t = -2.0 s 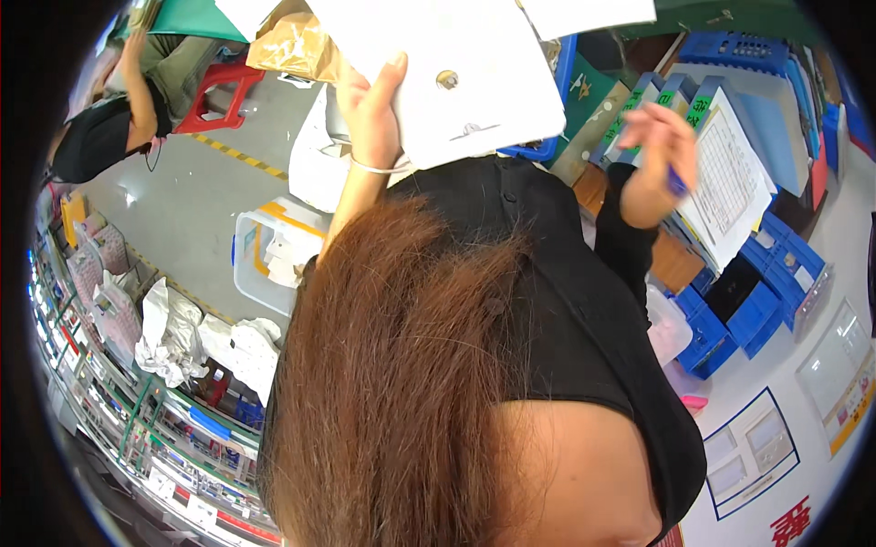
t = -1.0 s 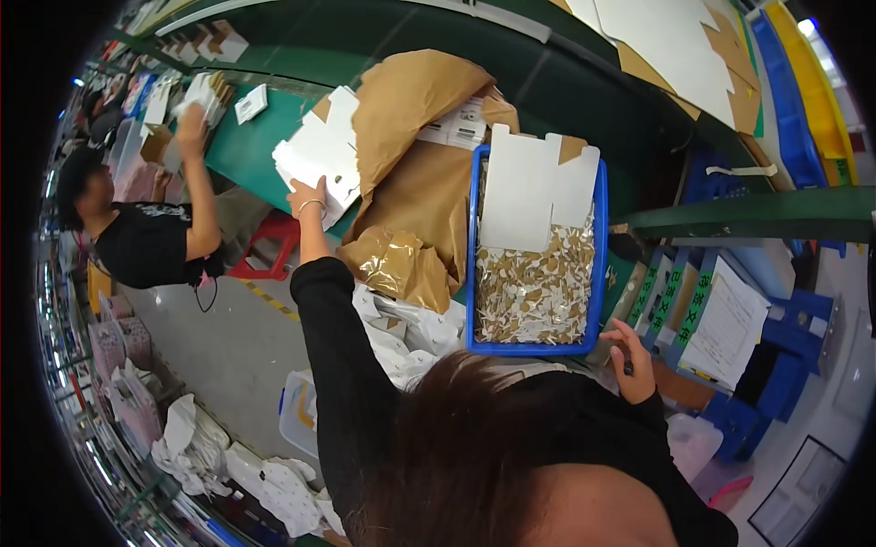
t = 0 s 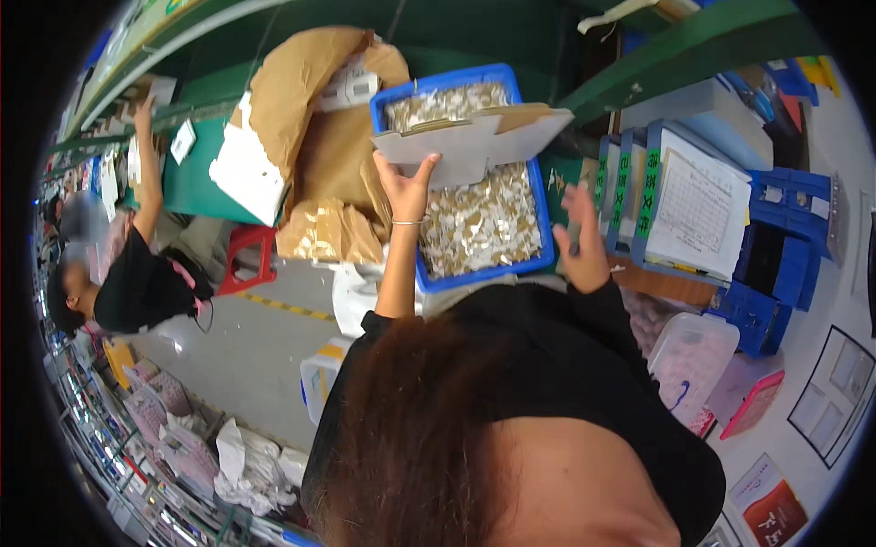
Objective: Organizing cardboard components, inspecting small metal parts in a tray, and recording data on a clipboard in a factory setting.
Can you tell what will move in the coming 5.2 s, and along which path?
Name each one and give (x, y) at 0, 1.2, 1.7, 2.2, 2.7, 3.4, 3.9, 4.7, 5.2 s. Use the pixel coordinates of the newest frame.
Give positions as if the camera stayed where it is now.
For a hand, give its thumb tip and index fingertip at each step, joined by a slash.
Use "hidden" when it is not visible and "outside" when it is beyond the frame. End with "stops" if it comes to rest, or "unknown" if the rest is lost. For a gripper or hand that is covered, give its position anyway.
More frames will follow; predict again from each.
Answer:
small stack of white cardboard blanks: (468, 142) (466, 184) (466, 192) (465, 194) (464, 198) (463, 198) (447, 204) (230, 245) (244, 156)
blue-handled pick tool: (574, 246) (611, 212) (518, 244) (510, 250) (525, 248) (520, 259) (577, 266) (573, 263) (546, 258)
left hand: (435, 159)/(405, 151) (441, 217)/(427, 217) (446, 219)/(430, 223) (446, 220)/(431, 224) (446, 223)/(429, 226) (447, 222)/(432, 229) (429, 229)/(417, 233) (247, 278)/(249, 273) (260, 172)/(253, 194)
right hand: (556, 232)/(578, 189) (588, 187)/(584, 181) (501, 235)/(503, 243) (496, 240)/(500, 248) (503, 242)/(510, 251) (505, 253)/(513, 259) (547, 254)/(546, 263) (552, 249)/(550, 258) (523, 253)/(525, 259)

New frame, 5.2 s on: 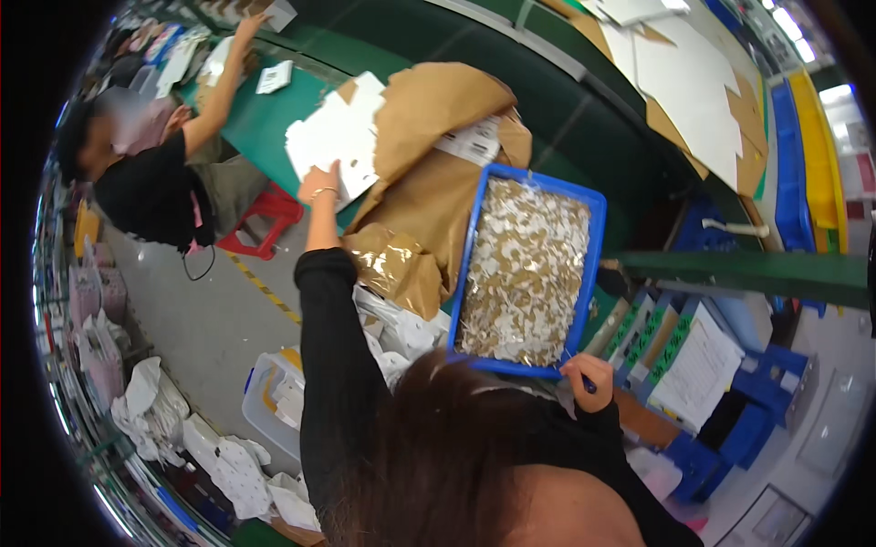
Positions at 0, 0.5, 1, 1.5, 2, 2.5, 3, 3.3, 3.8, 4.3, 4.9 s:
blue-handled pick tool: (583, 377) (580, 395) (512, 346) (502, 369) hidden hidden hidden hidden hidden hidden hidden
white printed wrapping sheet: (397, 332) (397, 332) (397, 332) (397, 332) (397, 332) (389, 330) (432, 322) (440, 318) (426, 329) (445, 338) (445, 338)
left hand: (338, 162)/(316, 177) (353, 325)/(353, 330) (420, 442)/(420, 445) (434, 441)/(435, 445) (408, 427)/(411, 430) (391, 349)/(385, 345) (425, 362)/(431, 362) (415, 352)/(413, 353) (336, 348)/(328, 348) (350, 337)/(346, 343) (335, 344)/(338, 344)
right hand: (569, 367)/(568, 372) (564, 383)/(568, 377) (524, 342)/(517, 334) (512, 367)/(502, 354) (422, 417)/(413, 407) (415, 337)/(408, 331) (460, 324)/(460, 317) (472, 327)/(476, 313) (415, 326)/(421, 316) (365, 317)/(373, 304) (363, 315)/(370, 306)

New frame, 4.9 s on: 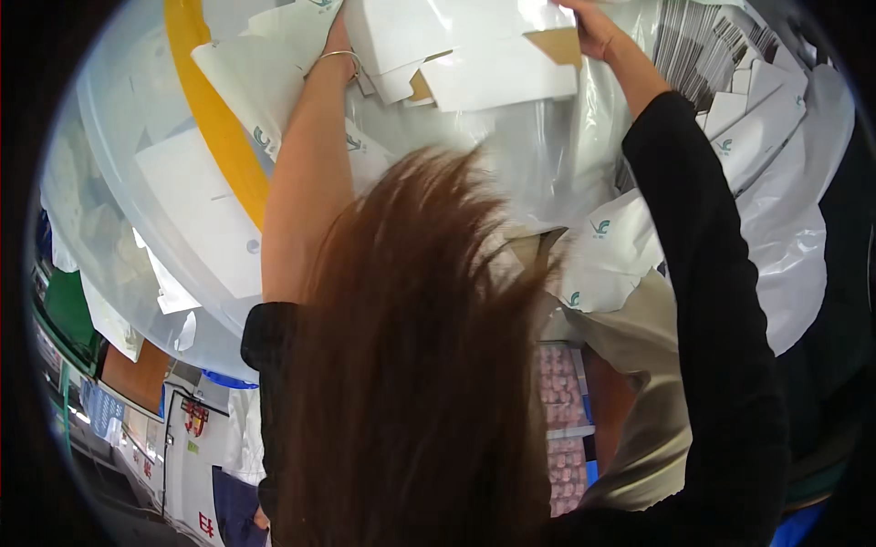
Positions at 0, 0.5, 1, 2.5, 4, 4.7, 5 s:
thick stack of white cardboard blanks: (465, 48) (474, 44) (485, 57) (718, 435) outside outside outside
left hand: outside (341, 8)/(364, 2) (360, 16)/(383, 13) (316, 392)/(310, 343) unknown
right hand: (537, 4)/(544, 8) outside/(544, 0) outside/(553, 8) (710, 435)/(719, 388) outside outside/(693, 532) outside/(694, 532)

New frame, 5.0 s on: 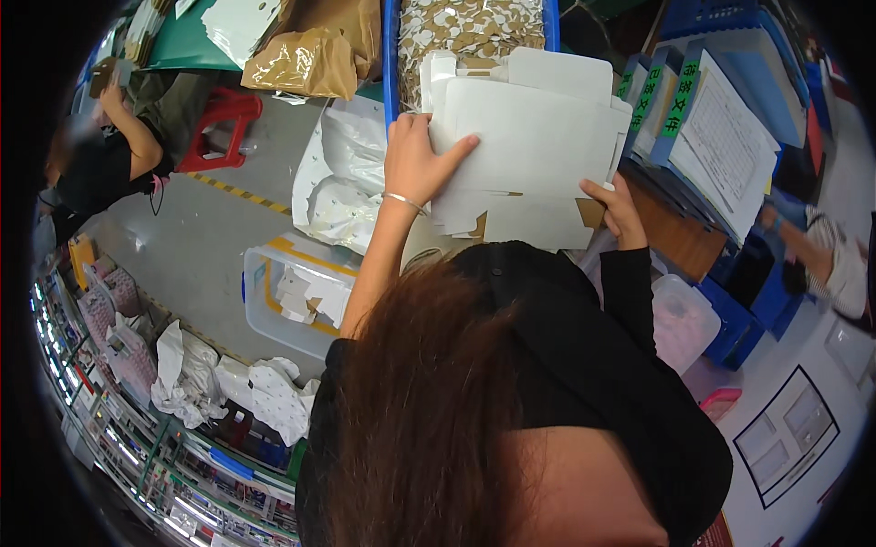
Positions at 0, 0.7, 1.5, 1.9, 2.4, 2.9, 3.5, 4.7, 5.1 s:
thick stack of white cardboard blanks: (524, 150) (524, 136) (513, 129) (536, 130) (525, 132) (525, 130) (525, 116) (505, 115) (510, 120)
left hand: (467, 141)/(436, 121) (471, 124)/(459, 116) (454, 96)/(449, 111) (441, 93)/(444, 99) (466, 145)/(450, 104) (443, 102)/(453, 92) (496, 139)/(507, 130) (453, 127)/(430, 118) (449, 104)/(434, 90)
right hand: (584, 185)/(586, 167) (584, 174)/(591, 157) (655, 245)/(667, 231) (538, 212)/(517, 204) (588, 158)/(615, 140) (622, 134)/(654, 106) (656, 158)/(645, 118) (731, 164)/(722, 138) (420, 138)/(414, 86)

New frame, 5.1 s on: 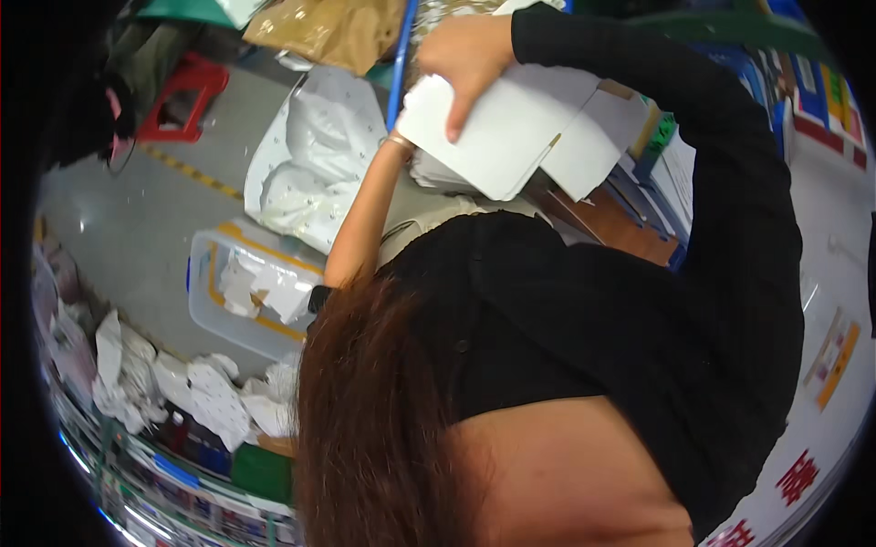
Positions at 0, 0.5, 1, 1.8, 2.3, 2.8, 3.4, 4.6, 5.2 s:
thick stack of white cardboard blanks: (520, 123) (510, 86) (500, 103) (492, 124) (466, 123) outside outside outside outside
small stack of white cardboard blanks: hidden hidden hidden hidden hidden hidden hidden outside (543, 60)
left hand: (458, 98)/(438, 83) (456, 115)/(434, 87) (437, 138)/(423, 107) (422, 159)/(426, 130) (372, 110)/(384, 109) outside outside outside (464, 56)/(475, 32)
right hand: (449, 125)/(447, 74) (469, 157)/(414, 117) (577, 92)/(593, 79) (566, 137)/(553, 118) (551, 111)/(536, 99) outside outside outside (571, 83)/(613, 62)

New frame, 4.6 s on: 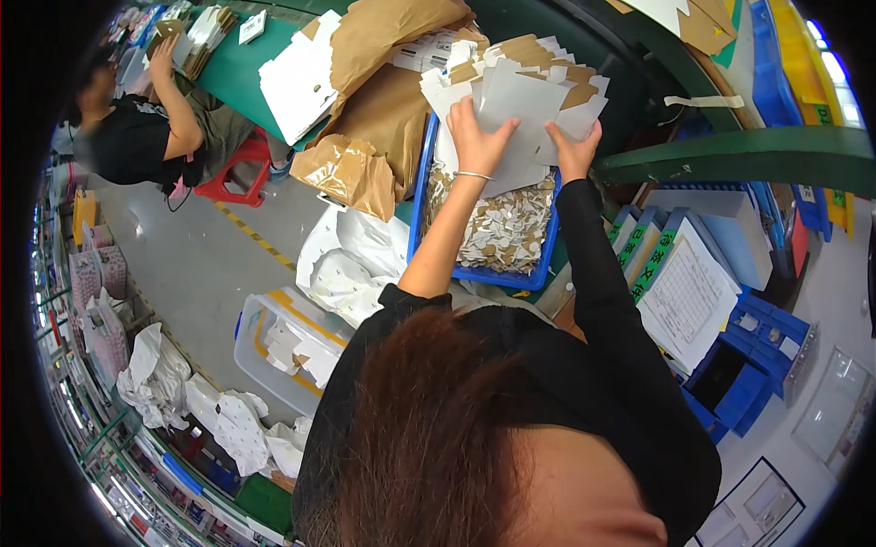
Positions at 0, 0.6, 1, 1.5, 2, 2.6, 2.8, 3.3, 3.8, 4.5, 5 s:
small stack of white cardboard blanks: (531, 126) (520, 228) (525, 236) (537, 225) (523, 221) (423, 251) (326, 259) (328, 265) (339, 244) (346, 234) (352, 226)
left hand: (502, 123)/(481, 101) (444, 238)/(457, 210) (455, 222)/(473, 214) (450, 229)/(479, 229) (446, 216)/(463, 209) (395, 304)/(374, 294) (333, 322)/(313, 318) (336, 325)/(322, 323) (342, 297)/(328, 295) (350, 283)/(339, 283) (356, 277)/(342, 275)
right hand: (545, 126)/(594, 120) (552, 239)/(595, 212) (560, 252)/(579, 227) (581, 232)/(594, 215) (552, 235)/(569, 220) (555, 233)/(521, 219) (466, 214)/(470, 211) (472, 211)/(475, 214) (457, 193)/(463, 195) (434, 175)/(437, 170) (393, 97)/(406, 90)

